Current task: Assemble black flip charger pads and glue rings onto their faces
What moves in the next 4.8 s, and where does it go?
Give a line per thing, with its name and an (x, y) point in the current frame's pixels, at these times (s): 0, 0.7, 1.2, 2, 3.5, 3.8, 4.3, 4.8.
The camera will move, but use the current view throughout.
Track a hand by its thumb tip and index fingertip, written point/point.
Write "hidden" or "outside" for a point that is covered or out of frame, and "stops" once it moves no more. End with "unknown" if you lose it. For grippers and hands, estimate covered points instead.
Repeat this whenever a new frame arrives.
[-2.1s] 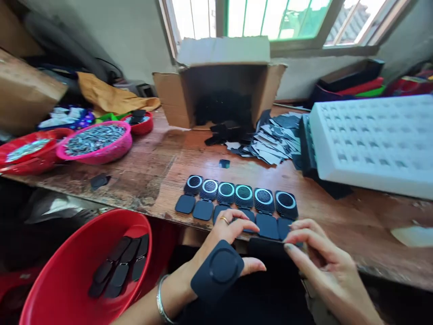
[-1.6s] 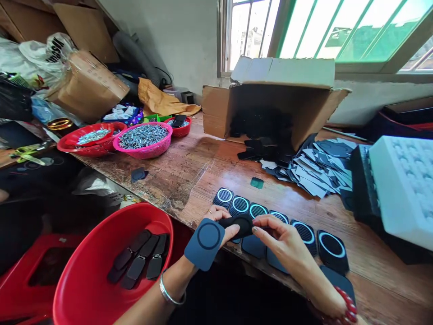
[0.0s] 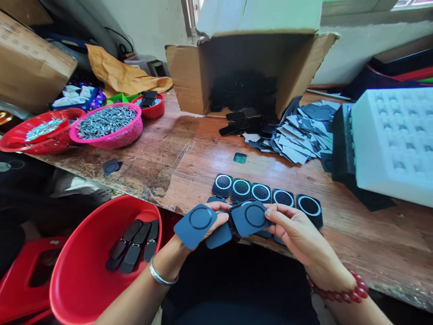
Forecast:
black hinged charger pad: (229, 229) (230, 230) (229, 229) (226, 227) (232, 230) (229, 228) (225, 229) (173, 179)
black ring-embossed cover sticker: (250, 218) (249, 218) (247, 217) (244, 215) (248, 216) (243, 212) (239, 214) (178, 168)
black ring-embossed cover sticker: (196, 226) (199, 226) (199, 225) (197, 228) (200, 237) (195, 234) (191, 234) (149, 191)
left hand: (232, 216)/(234, 211) (234, 216)/(238, 215) (234, 217)/(235, 213) (231, 215)/(230, 211) (236, 217)/(237, 212) (231, 214)/(233, 208) (226, 211)/(231, 221) (173, 172)/(176, 181)
right hand: (263, 209)/(265, 218) (259, 210)/(263, 217) (257, 209)/(263, 216) (255, 210)/(261, 218) (261, 208)/(266, 218) (253, 208)/(265, 210) (246, 187)/(245, 211) (235, 191)/(235, 199)

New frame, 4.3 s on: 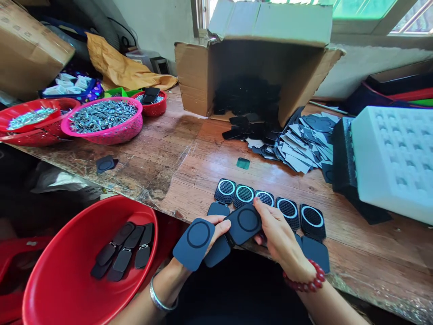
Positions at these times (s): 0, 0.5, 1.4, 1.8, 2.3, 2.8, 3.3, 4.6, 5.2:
black hinged charger pad: (229, 238) (166, 182) (162, 188) stops
black hinged charger pad: (222, 202) (222, 202) (222, 202) (223, 203) (210, 200) (215, 222) (218, 226) stops
black ring-embossed cover sticker: (244, 223) (174, 171) (168, 176) stops
black ring-embossed cover sticker: (194, 244) (148, 195) (222, 240) (236, 270) (242, 201) (226, 210) (229, 214) stops
left hand: (232, 220)/(236, 231) (176, 175)/(178, 185) (230, 205)/(224, 188) (227, 204)/(217, 184) (213, 202)/(211, 197) (218, 220)/(220, 218) (219, 224)/(223, 221) (224, 217)/(221, 221) (224, 216)/(226, 218)
right hand: (254, 195)/(251, 220) (242, 199)/(240, 207) (240, 238)/(234, 248) (256, 266)/(252, 278) (255, 199)/(257, 202) (240, 201)/(242, 203) (241, 204)/(244, 206) (240, 205)/(246, 210) (242, 206)/(247, 212)

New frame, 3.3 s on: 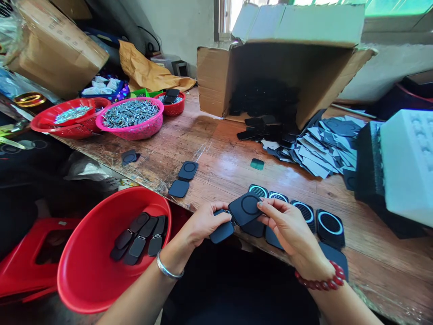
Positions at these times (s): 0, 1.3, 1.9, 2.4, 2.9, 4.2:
black hinged charger pad: (233, 220) (233, 220) (234, 220) (234, 221) (235, 226) (183, 180)
black ring-embossed cover sticker: (246, 209) (245, 209) (246, 208) (246, 210) (246, 214) (188, 170)
left hand: (234, 219)/(237, 217) (238, 213)/(235, 216) (238, 212)/(240, 215) (238, 213)/(242, 213) (240, 218)/(242, 220) (208, 180)/(209, 176)
right hand: (257, 201)/(259, 204) (256, 202)/(261, 208) (257, 203)/(261, 210) (259, 204)/(263, 212) (256, 210)/(268, 209) (288, 207)/(284, 213)

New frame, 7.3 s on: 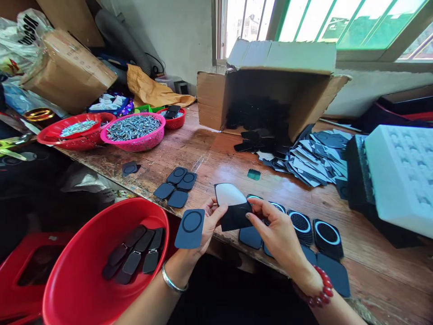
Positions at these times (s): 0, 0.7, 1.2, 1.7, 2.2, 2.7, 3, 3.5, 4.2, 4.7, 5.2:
black hinged charger pad: (251, 228) (251, 228) (251, 228) (251, 228) (251, 228) (251, 228) (252, 216) (239, 227) (242, 244) stops
black ring-embossed cover sticker: (190, 228) (196, 220) (245, 258) (230, 267) (277, 323) (241, 257) (243, 236) (202, 222) (203, 229) stops
black ring-embossed cover sticker: (237, 217) (252, 230) (356, 211) (363, 269) outside (300, 234) (295, 222) (270, 221) (258, 231) stops
white sticker backing sheet with black border: (233, 205) (232, 208) (300, 254) outside hidden hidden hidden hidden hidden hidden hidden
left hand: (231, 204)/(226, 201) (237, 197)/(232, 194) (301, 250)/(288, 234) (277, 254)/(261, 241) outside/(335, 309) (273, 234)/(262, 207) (258, 224)/(252, 190) (245, 221)/(245, 212) (250, 237)/(256, 231) stops
right hand: (250, 212)/(246, 202) (257, 240)/(245, 234) (332, 263)/(377, 231) outside outside (312, 237)/(308, 245) (305, 224)/(304, 230) (278, 216)/(279, 221) (264, 223)/(268, 229) stops

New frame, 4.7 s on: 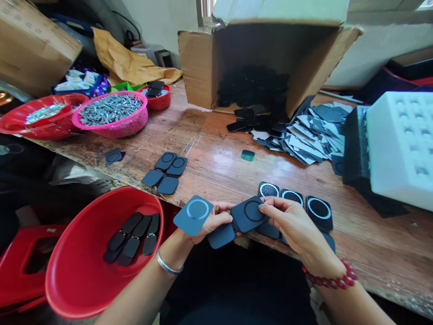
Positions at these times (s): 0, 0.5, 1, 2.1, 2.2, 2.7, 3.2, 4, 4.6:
black hinged charger pad: (233, 227) (234, 226) (235, 225) (235, 232) (235, 233) (188, 182) (170, 169) stops
black ring-embossed cover sticker: (194, 215) (194, 216) (196, 219) (195, 227) (193, 228) (154, 196) (174, 200) (211, 213) (218, 223)
black ring-embossed cover sticker: (248, 214) (249, 214) (248, 213) (249, 219) (250, 219) (196, 169) (173, 159) stops
left hand: (241, 220)/(248, 211) (242, 219)/(247, 210) (242, 217)/(247, 209) (242, 222)/(248, 217) (244, 224)/(248, 218) (184, 173)/(187, 175) (196, 173)/(196, 170) (231, 187)/(235, 189) (229, 194)/(230, 178)
right hand: (255, 204)/(260, 209) (257, 204)/(261, 209) (259, 205)/(264, 213) (258, 212)/(270, 214) (254, 213)/(262, 214) (262, 199)/(259, 215) (291, 183)/(289, 189) (272, 141)/(269, 138) (224, 204)/(219, 203)

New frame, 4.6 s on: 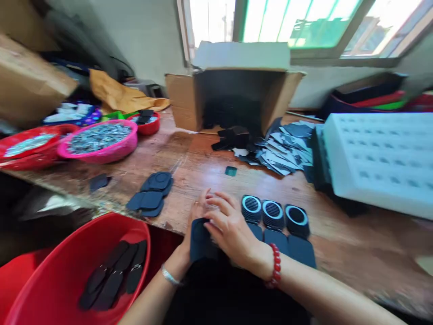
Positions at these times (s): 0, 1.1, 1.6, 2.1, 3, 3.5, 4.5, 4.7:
black hinged charger pad: (252, 220) (256, 220) (244, 224) (214, 233) (212, 245) stops
black ring-embossed cover sticker: (202, 240) hidden hidden hidden (227, 229) stops
left hand: (214, 210)/(214, 193) (269, 245)/(254, 219) (246, 231)/(242, 214) (217, 231)/(219, 226) (217, 238)/(225, 233) (218, 236)/(224, 235) stops

